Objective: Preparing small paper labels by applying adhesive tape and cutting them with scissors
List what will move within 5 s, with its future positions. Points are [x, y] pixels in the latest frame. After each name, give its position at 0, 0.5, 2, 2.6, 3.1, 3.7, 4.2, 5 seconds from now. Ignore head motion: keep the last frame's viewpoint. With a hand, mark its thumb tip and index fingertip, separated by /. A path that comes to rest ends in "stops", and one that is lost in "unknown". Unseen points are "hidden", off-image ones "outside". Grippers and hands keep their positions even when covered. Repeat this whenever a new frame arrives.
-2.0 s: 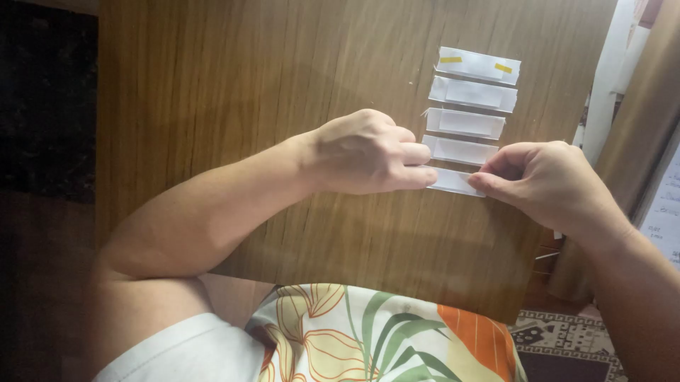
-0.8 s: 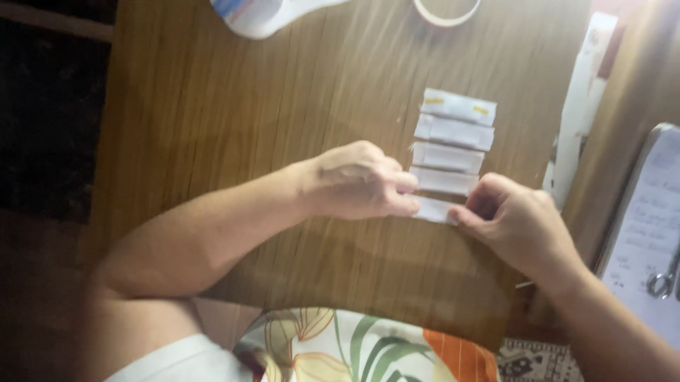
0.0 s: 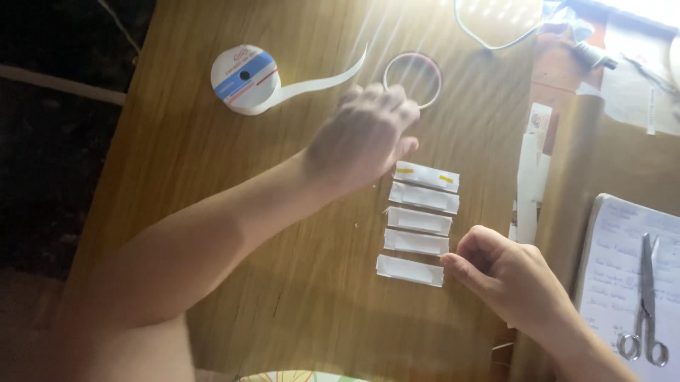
thin amber tape roll: [412, 81] [417, 80] [451, 184] [450, 189] [437, 190] [418, 194] [425, 198] [417, 195]
left hand: [415, 145]/[413, 117] [402, 92]/[405, 113] [433, 208]/[430, 204] [435, 215]/[435, 209] [446, 228]/[444, 217] [448, 242]/[432, 221] [446, 247]/[431, 224] [445, 253]/[429, 227]
right hand: [446, 260]/[468, 273] [483, 226]/[501, 240] [414, 256]/[475, 190] [432, 240]/[463, 204] [475, 200]/[478, 185] [453, 227]/[462, 209] [448, 227]/[466, 213] [453, 221]/[466, 209]

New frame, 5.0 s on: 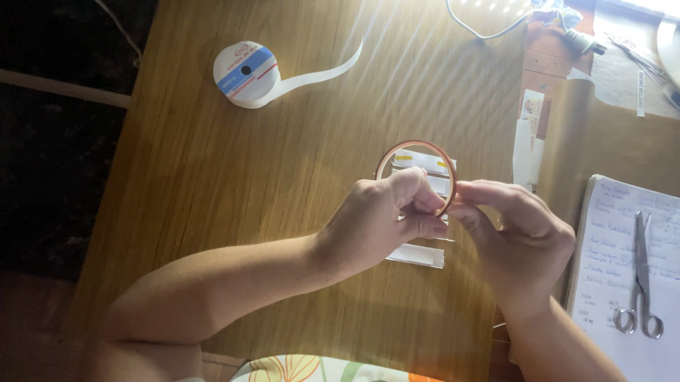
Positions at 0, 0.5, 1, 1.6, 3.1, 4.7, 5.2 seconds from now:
thin amber tape roll: [416, 179] [416, 180] [414, 181] [410, 182] [416, 191] [403, 156] [402, 157]
left hand: [445, 233]/[429, 208] [446, 235]/[433, 210] [449, 230]/[439, 188] [445, 231]/[429, 190] [428, 191]/[424, 199] [414, 163]/[421, 155] [416, 161]/[419, 162]
right hand: [451, 202]/[464, 190] [467, 196]/[468, 195] [464, 203]/[463, 210] [460, 185]/[458, 196] [474, 188]/[468, 206] unknown

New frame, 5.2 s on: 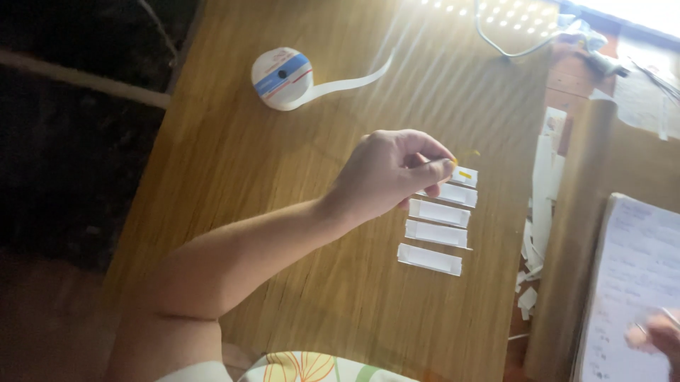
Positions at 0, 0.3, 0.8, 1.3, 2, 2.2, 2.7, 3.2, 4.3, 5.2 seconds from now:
thin amber tape roll: [433, 162] hidden hidden hidden [421, 147] [418, 148] [413, 152] [413, 136] [436, 198] [430, 167]
metal scissors: [657, 313] [578, 233] [486, 207] [478, 199] [511, 190] [509, 181] [501, 182] [632, 285] [585, 247] [585, 247]
small yellow tape piece: hidden hidden hidden hidden [495, 180] [492, 168] [454, 175] [454, 189] [464, 211] [463, 196]
left hand: [448, 167]/[450, 168] [455, 169]/[454, 177] [452, 182]/[454, 181] [464, 188]/[459, 193] [455, 168]/[449, 129] [459, 194]/[448, 128] [459, 185]/[440, 128] [461, 190]/[449, 132] [455, 202]/[473, 249] [439, 183]/[465, 184]
right hand: [652, 328]/[645, 308] [548, 276]/[556, 278] [472, 270]/[511, 246] [459, 263]/[507, 244] [491, 233]/[567, 223] [489, 222]/[568, 214] [485, 216]/[560, 215] [614, 328]/[645, 348] [468, 210]/[469, 228] [472, 197]/[481, 211]

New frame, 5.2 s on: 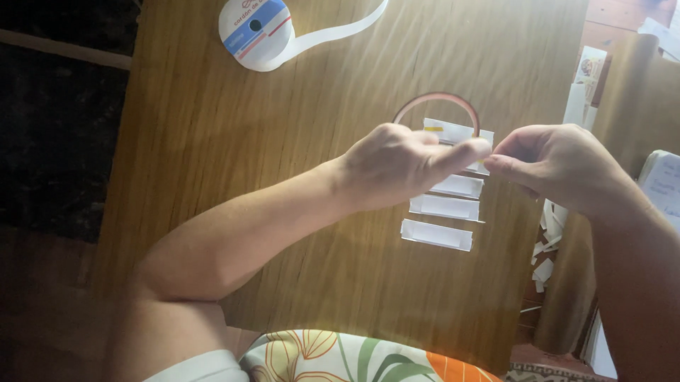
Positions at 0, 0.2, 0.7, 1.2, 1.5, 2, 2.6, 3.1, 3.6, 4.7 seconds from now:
thin amber tape roll: [437, 129] [428, 114] [431, 124] [428, 125] [426, 125] [429, 128] [431, 129] [427, 129] [439, 117] [468, 157]
left hand: [447, 148]/[479, 149] [432, 143]/[469, 124] [436, 160]/[472, 133] [442, 164]/[469, 136] [442, 166]/[471, 137] [445, 163]/[472, 138] [444, 162]/[475, 138] [452, 166]/[474, 137] [460, 148]/[472, 125] [471, 177]/[487, 154]
right hand: [486, 161]/[496, 177] [481, 160]/[488, 172] [474, 159]/[478, 170] [477, 160]/[483, 173] [473, 160]/[486, 174] [471, 161]/[504, 178] [531, 149]/[518, 145] [494, 186]/[475, 168] [504, 188]/[491, 168] [630, 296]/[653, 298]

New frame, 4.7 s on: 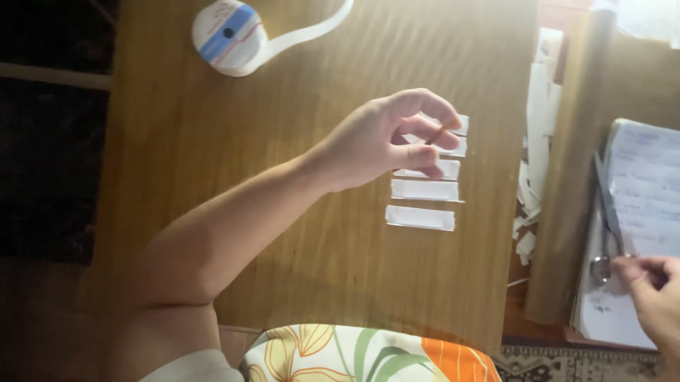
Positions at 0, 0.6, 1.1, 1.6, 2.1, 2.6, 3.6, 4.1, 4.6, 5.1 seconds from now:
thin amber tape roll: [436, 136] [429, 134] [434, 140] [432, 140] [409, 171] [406, 164] [416, 140] [422, 122] [428, 120] [417, 130]
metal scissors: [611, 221] [591, 227] [590, 232] [629, 229] [606, 167] [463, 116] [490, 94] [550, 145] [496, 156] [482, 149]
left hand: [441, 155]/[452, 132] [437, 157]/[450, 126] [439, 165]/[450, 132] [437, 173]/[449, 131] [446, 152]/[445, 148] [449, 155]/[452, 152] [437, 154]/[445, 132] [441, 147]/[439, 104] [442, 156]/[430, 61] [444, 155]/[448, 120]
right hand: [613, 264]/[635, 264] [585, 276]/[605, 279] [577, 271]/[594, 283] [626, 265]/[637, 260] [547, 217]/[567, 186] [457, 147]/[475, 132] [479, 128]/[478, 136] [515, 201]/[534, 182] [496, 222]/[534, 196] [488, 214]/[521, 191]

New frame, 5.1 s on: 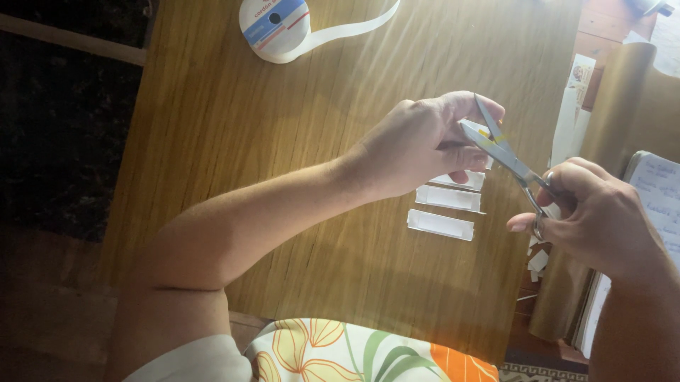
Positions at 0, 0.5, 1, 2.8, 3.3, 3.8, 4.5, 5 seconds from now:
thin amber tape roll: [465, 136] [465, 137] [475, 140] [469, 103] [484, 117] [477, 116] [391, 63] [397, 82]
metal scissors: [512, 162] [517, 167] [533, 172] [655, 257] hidden hidden hidden hidden
small yellow tape piece: hidden hidden hidden [491, 133] [501, 135] [512, 137] [463, 150] [440, 150]
left hand: [491, 163]/[498, 129] [492, 163]/[497, 130] [492, 164]/[498, 124] [485, 117]/[477, 54] [499, 136]/[496, 52] [498, 135]/[501, 56] [422, 114]/[463, 63] [425, 132]/[439, 109]
right hand: [511, 226]/[546, 207] [517, 227]/[561, 215] [533, 215]/[578, 218] [628, 297]/[670, 320] [565, 156]/[563, 158] [510, 135]/[516, 141] [474, 150]/[475, 159] [452, 150]/[457, 162]

